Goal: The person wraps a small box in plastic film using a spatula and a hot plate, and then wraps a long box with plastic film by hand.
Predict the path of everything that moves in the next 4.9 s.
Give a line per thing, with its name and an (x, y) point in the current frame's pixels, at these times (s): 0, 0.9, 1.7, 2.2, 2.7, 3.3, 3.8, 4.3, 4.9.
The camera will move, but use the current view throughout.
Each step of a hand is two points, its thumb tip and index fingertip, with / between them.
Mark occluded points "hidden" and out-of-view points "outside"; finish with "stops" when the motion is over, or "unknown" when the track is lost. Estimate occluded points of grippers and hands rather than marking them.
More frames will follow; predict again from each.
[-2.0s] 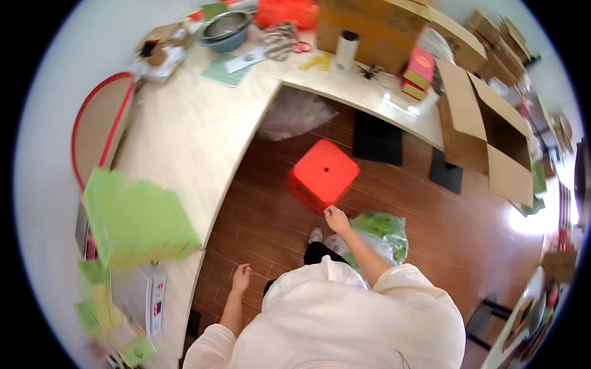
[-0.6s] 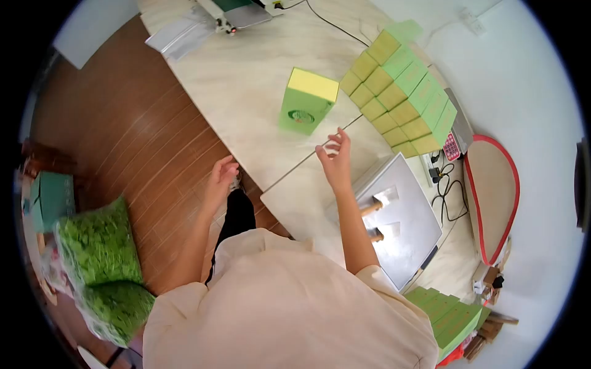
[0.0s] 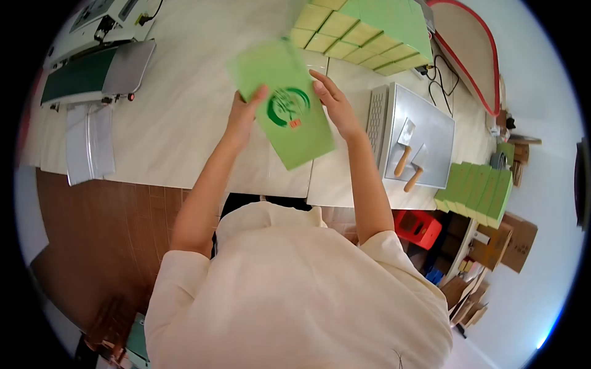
long green box with yellow ends: (284, 104) (299, 159) (331, 166) (271, 121) (237, 103) (305, 163) (332, 156) (319, 145) (314, 139)
clear plastic film sheet: hidden hidden hidden hidden (279, 97) (262, 107) (285, 108) (293, 127) (250, 105)
left hand: (265, 84)/(260, 82) (218, 135)/(243, 131) (269, 173)/(295, 176) (230, 128)/(281, 135) (211, 131)/(235, 126) (250, 134)/(258, 119) (294, 140)/(293, 111) (309, 183)/(317, 179) (216, 107)/(206, 93)
right hand: (315, 82)/(310, 74) (358, 203)/(381, 118) (398, 149)/(371, 127) (323, 92)/(298, 74) (289, 132)/(277, 113) (302, 168)/(335, 163) (325, 167)/(365, 165) (316, 149)/(351, 143) (301, 144)/(338, 137)

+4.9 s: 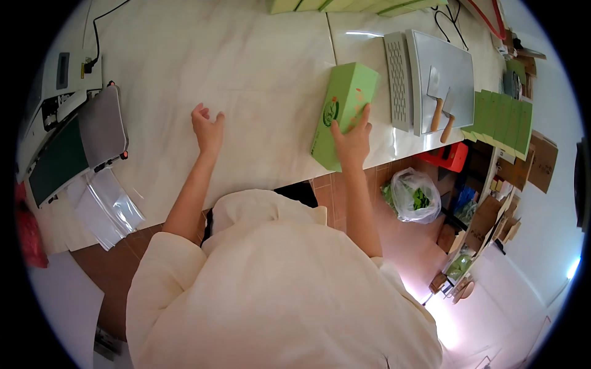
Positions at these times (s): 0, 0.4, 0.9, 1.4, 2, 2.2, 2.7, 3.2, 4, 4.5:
long green box with yellow ends: (344, 114) (340, 119) (314, 121) (313, 122) (317, 124) (317, 124) (317, 120) (319, 114) (288, 175) (322, 152)
clear plastic film sheet: (272, 115) (280, 124) (280, 124) (272, 125) (316, 150) (341, 155) (326, 130) (352, 116) (319, 139) (388, 137)
left hand: (220, 112)/(201, 102) (244, 116)/(218, 103) (236, 115)/(212, 105) (234, 115)/(226, 117) (263, 128)/(259, 119) (296, 133)/(288, 112) (312, 105)/(289, 80) (327, 46)/(313, 20) (283, 118)/(283, 110) (320, 114)/(320, 112)
right hand: (334, 125)/(370, 108) (329, 132)/(368, 112) (297, 135)/(327, 106) (297, 137)/(327, 110) (245, 178)/(271, 145) (291, 170)/(306, 152) (306, 161)/(333, 143) (299, 151)/(321, 121) (300, 186)/(286, 166) (330, 159)/(320, 139)

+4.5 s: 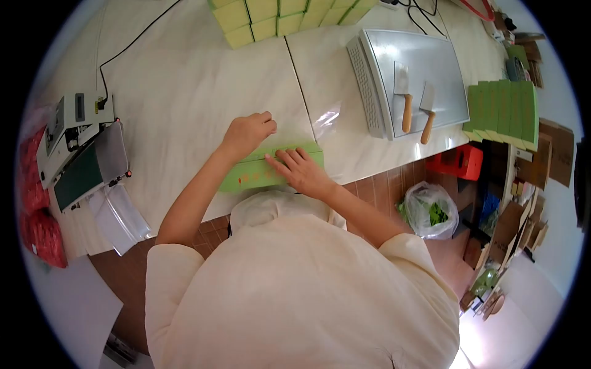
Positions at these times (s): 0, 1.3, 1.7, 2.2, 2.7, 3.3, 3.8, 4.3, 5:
long green box with yellow ends: (272, 166) (275, 146) (274, 147) (277, 147) stops
clear plastic film sheet: (277, 140) (276, 147) (274, 150) (277, 152) (285, 150) (280, 149) (278, 150) (282, 151) (287, 148)
left hand: (269, 132)/(268, 130) (192, 158)/(191, 158) (214, 152)/(218, 159) (208, 159)/(212, 161) (255, 165)/(249, 159) (245, 167)/(240, 158) (246, 170)/(240, 167) stops
right hand: (287, 173)/(268, 155) (306, 153)/(293, 133) (306, 154)/(291, 139) (309, 153)/(293, 142) (306, 158)/(303, 155) (328, 138)/(322, 125) (300, 140)/(295, 137) (302, 150)/(295, 147) (352, 142)/(352, 141)

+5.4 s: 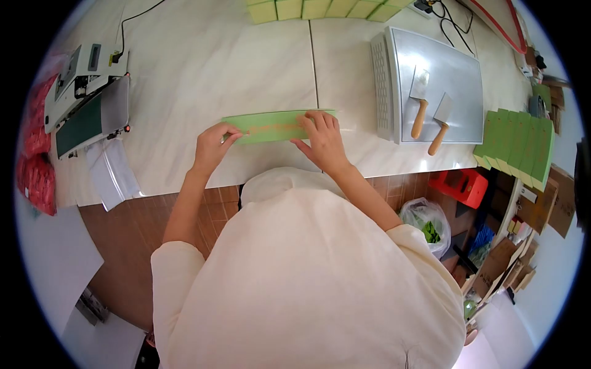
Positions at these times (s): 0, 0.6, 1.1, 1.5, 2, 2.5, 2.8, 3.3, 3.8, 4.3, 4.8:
left hand: (239, 135)/(235, 133) (232, 141)/(230, 133) (228, 141)/(225, 136) (228, 135)/(223, 134) (230, 138)/(223, 129) (236, 148)/(235, 137) (236, 149)/(233, 138) (231, 140)/(226, 140) (232, 137)/(227, 137) (232, 136)/(225, 136) (230, 133)/(224, 132)
right hand: (300, 135)/(303, 122) (303, 137)/(307, 132) (326, 139)/(327, 137) (327, 131)/(330, 130) (328, 124)/(331, 123) (331, 133)/(332, 125) (326, 132)/(329, 125) (326, 123)/(332, 121) (327, 122)/(331, 121) (329, 119)/(332, 117) (266, 144)/(247, 131)

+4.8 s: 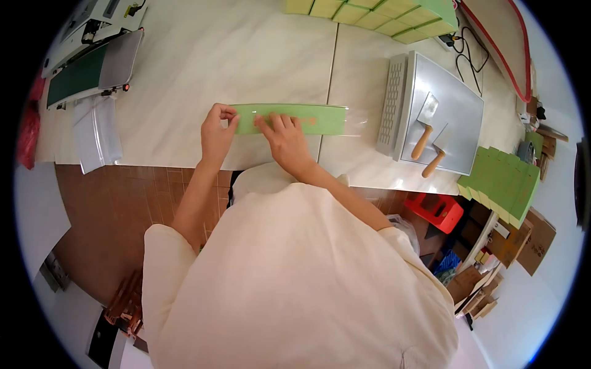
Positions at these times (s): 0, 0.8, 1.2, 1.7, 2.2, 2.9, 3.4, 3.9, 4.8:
left hand: (238, 116)/(232, 113) (219, 113)/(225, 119) (234, 118)/(234, 100) (192, 107)/(196, 106) (197, 109)/(211, 115) (206, 114)/(208, 118) (210, 117)/(216, 119) (208, 119)/(211, 118) (240, 132)/(236, 128)
right hand: (274, 135)/(259, 117) (271, 133)/(259, 113) (266, 133)/(259, 113) (273, 132)/(255, 114) (273, 130)/(255, 116) (276, 129)/(255, 114) (277, 130)/(255, 114) (276, 130)/(255, 115) (278, 127)/(269, 110)

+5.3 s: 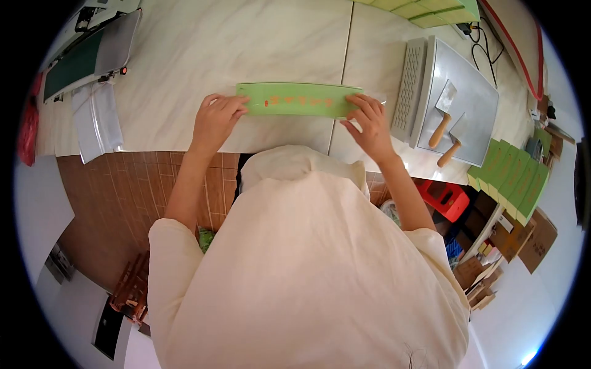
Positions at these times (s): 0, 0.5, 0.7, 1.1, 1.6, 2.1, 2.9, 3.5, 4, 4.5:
left hand: (243, 110)/(244, 104) (237, 109)/(235, 109) (237, 110)/(237, 107) (234, 109)/(234, 108) (238, 106)/(238, 102) (242, 99)/(237, 99) stops
right hand: (345, 121)/(352, 116) (353, 126)/(357, 123) (354, 125)/(357, 123) (355, 126)/(358, 124) (355, 121)/(360, 120) (361, 111)/(361, 110) (350, 114)/(354, 107) (349, 110)/(357, 110) (348, 109)/(356, 109) (286, 121)/(267, 102)

